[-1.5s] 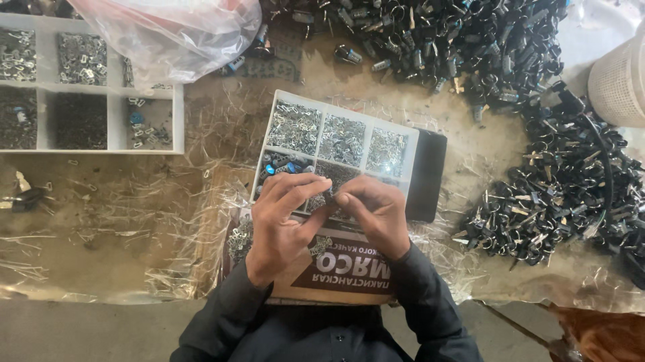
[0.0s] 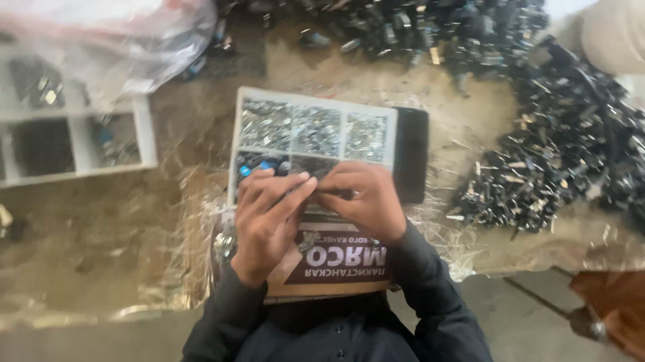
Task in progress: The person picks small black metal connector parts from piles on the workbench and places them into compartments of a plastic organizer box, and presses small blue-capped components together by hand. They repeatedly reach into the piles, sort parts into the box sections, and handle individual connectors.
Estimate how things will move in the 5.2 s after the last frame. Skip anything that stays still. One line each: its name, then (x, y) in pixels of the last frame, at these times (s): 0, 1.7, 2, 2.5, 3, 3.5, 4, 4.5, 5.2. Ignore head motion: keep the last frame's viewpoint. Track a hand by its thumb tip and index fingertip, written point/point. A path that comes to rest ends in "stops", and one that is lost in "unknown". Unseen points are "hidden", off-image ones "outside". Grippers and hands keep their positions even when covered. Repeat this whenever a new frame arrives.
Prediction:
small grey lock cylinder with blue cap: (313, 189) (285, 186) (291, 185) (301, 183) (302, 179) (307, 181) (312, 187) stops
left hand: (300, 201)/(308, 181) (291, 193)/(280, 175) (298, 194)/(287, 173) (306, 195)/(297, 173) (305, 188)/(299, 166) (309, 192)/(299, 168) (318, 194)/(306, 173) stops
right hand: (317, 199)/(316, 185) outside outside (372, 216)/(377, 195) (315, 185)/(318, 175) (320, 184)/(321, 180) (321, 184)/(319, 181) stops

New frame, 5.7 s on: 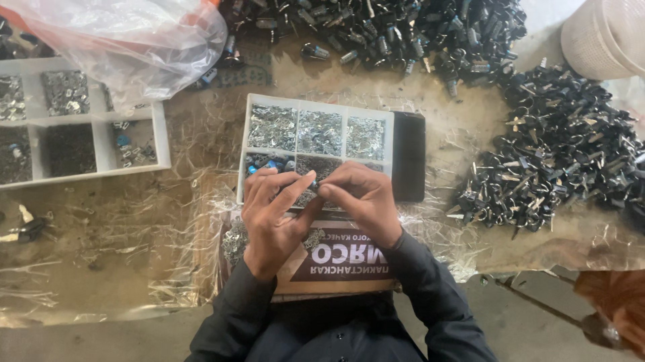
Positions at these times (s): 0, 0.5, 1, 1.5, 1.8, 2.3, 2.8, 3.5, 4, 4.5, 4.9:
small grey lock cylinder with blue cap: (314, 186) (305, 189) (295, 178) (300, 178) (298, 177) (302, 193) (315, 201) (312, 190) (296, 198) (283, 263) (322, 292)
left hand: (321, 196)/(310, 174) (313, 199)/(298, 175) (305, 187)/(289, 163) (306, 188)/(294, 163) (304, 186)/(292, 163) (311, 201)/(296, 176) (319, 208)/(309, 185) (317, 196)/(307, 175) (307, 208)/(290, 182) (297, 268)/(276, 249) (329, 301)/(318, 278)
right hand: (324, 190)/(324, 186) (346, 201)/(344, 192) (404, 307)/(409, 292) (320, 286)/(327, 283) (316, 287)/(316, 281) (317, 285)/(317, 280) (321, 279)/(323, 279) (321, 282)/(322, 279) (336, 304)/(352, 294) outside (334, 295)/(334, 273)

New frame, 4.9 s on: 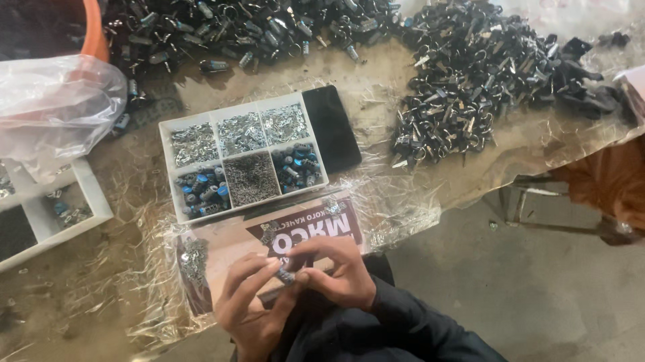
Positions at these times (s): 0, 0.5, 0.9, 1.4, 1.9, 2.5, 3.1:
small grey lock cylinder with blue cap: (285, 276) (299, 269) (250, 267) (259, 262) (258, 259) (259, 259) (273, 262)
black-headed keys on a ring: hidden hidden hidden (406, 141) (409, 129) (400, 166) (377, 186)
left hand: (297, 283)/(274, 264) (303, 274)/(292, 258) (261, 269)/(240, 258) (269, 263)/(250, 253) (267, 261)/(249, 251) (268, 261)/(249, 250) (283, 266)/(267, 254)
right hand: (301, 276)/(296, 256) (303, 279)/(301, 263) (353, 198)/(358, 187) (396, 149)/(407, 132) (409, 133)/(422, 117) (399, 169)/(397, 159) (365, 188)/(364, 160)

